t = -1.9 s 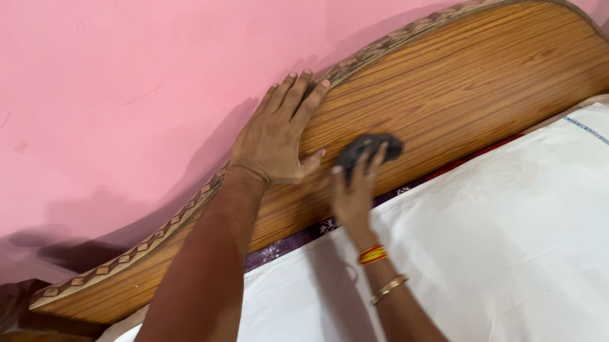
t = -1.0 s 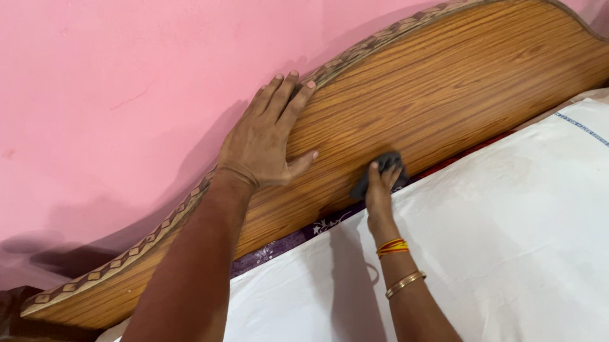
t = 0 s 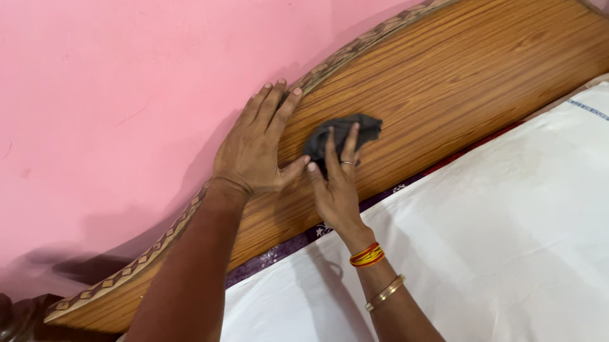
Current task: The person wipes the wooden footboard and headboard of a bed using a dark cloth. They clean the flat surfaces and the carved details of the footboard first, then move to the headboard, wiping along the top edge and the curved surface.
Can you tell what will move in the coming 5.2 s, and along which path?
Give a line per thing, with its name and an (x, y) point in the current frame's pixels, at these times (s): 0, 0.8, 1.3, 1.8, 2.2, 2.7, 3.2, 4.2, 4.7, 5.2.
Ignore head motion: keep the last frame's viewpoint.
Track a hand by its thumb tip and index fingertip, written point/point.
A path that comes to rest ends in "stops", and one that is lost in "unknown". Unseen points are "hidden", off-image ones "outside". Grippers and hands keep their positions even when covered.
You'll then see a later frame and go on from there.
dark cloth: (342, 139) (397, 165) (342, 139) (362, 90) (392, 46) (430, 9) (395, 21) (391, 24) (405, 18) outside
left hand: (306, 158)/(295, 88) (358, 113)/(339, 44) (359, 104)/(335, 40) (358, 113)/(335, 49) (359, 115)/(334, 48) (356, 120)/(328, 53) (358, 122)/(330, 55) (356, 119)/(333, 47) (356, 122)/(332, 53) (354, 118)/(330, 53)
right hand: (312, 165)/(331, 130) (374, 164)/(398, 156) (313, 169)/(332, 129) (333, 139)/(343, 90) (345, 87)/(363, 41) (408, 18)/(416, 14) (379, 14)/(392, 21) (360, 40)/(380, 31) (376, 31)/(392, 27) (419, 11)/(423, 8)

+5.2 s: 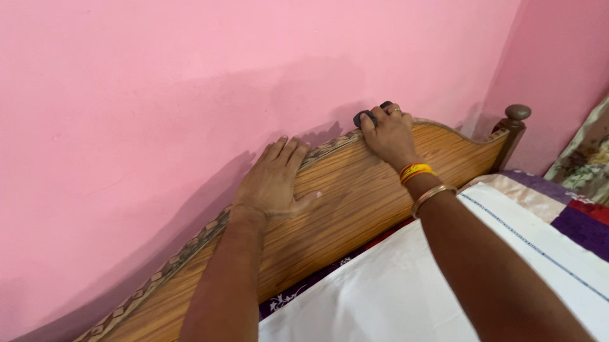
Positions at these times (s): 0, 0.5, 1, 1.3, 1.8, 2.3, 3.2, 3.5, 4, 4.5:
dark cloth: (373, 116) (359, 123) (356, 131) (369, 119) (367, 134) (344, 176) (349, 186) (359, 218) (365, 207) (358, 191)
left hand: (319, 195)/(300, 145) (316, 198)/(299, 147) (315, 199)/(299, 148) (317, 198)/(301, 149) (315, 198)/(301, 147) (316, 199)/(301, 149) (319, 198)/(306, 146) (321, 200)/(304, 146) (315, 209)/(313, 152) (313, 208)/(316, 155)
right hand: (361, 123)/(363, 121) (349, 130)/(356, 127) (341, 139)/(346, 132) (359, 123)/(366, 120) (345, 144)/(353, 133) (321, 180)/(341, 162) (327, 206)/(344, 180) (343, 215)/(367, 201) (350, 201)/(372, 195) (331, 199)/(358, 177)

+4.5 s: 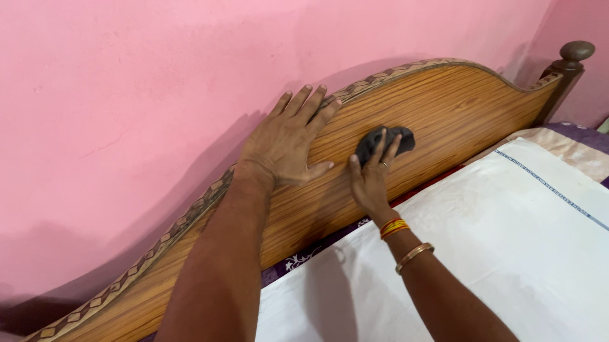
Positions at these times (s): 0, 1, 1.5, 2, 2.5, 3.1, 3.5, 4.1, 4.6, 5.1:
dark cloth: (384, 145) (410, 151) (387, 112) (408, 103) (317, 163) (340, 198) (384, 161) (372, 73) (454, 55) (418, 82)
left hand: (333, 166)/(337, 102) (331, 167)/(335, 105) (332, 168)/(333, 103) (340, 171)/(332, 105) (337, 171)/(333, 105) (343, 168)/(338, 104) (341, 167)/(337, 99) (331, 160)/(320, 98) (387, 106)/(395, 54) (405, 115)/(411, 47)
right hand: (352, 154)/(386, 129) (392, 144)/(417, 136) (354, 128)/(382, 98) (377, 127)/(397, 95) (295, 200)/(287, 171) (319, 206)/(344, 182) (372, 154)/(395, 142) (376, 99)/(357, 70) (455, 76)/(463, 41) (392, 122)/(418, 71)

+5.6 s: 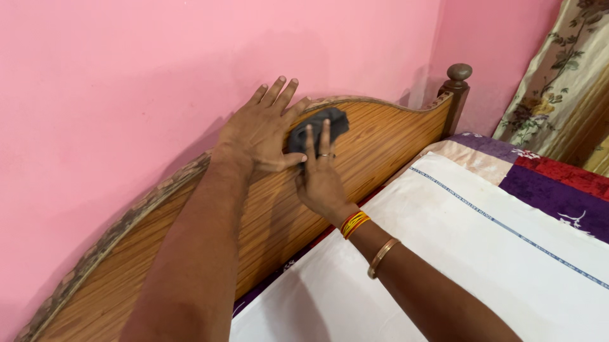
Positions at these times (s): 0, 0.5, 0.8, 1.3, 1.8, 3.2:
dark cloth: (317, 132) (332, 182) (309, 155) (306, 193) (310, 200) (300, 233)
left hand: (307, 160)/(306, 100) (312, 161)/(309, 103) (312, 164)/(312, 107) (262, 194)/(274, 144) (274, 210)/(274, 153) (257, 319)/(240, 271)
right hand: (299, 169)/(314, 123) (310, 200)/(338, 170) (282, 186)/(299, 145) (287, 206)/(311, 176) (298, 214)/(307, 191) (309, 260)/(290, 232)

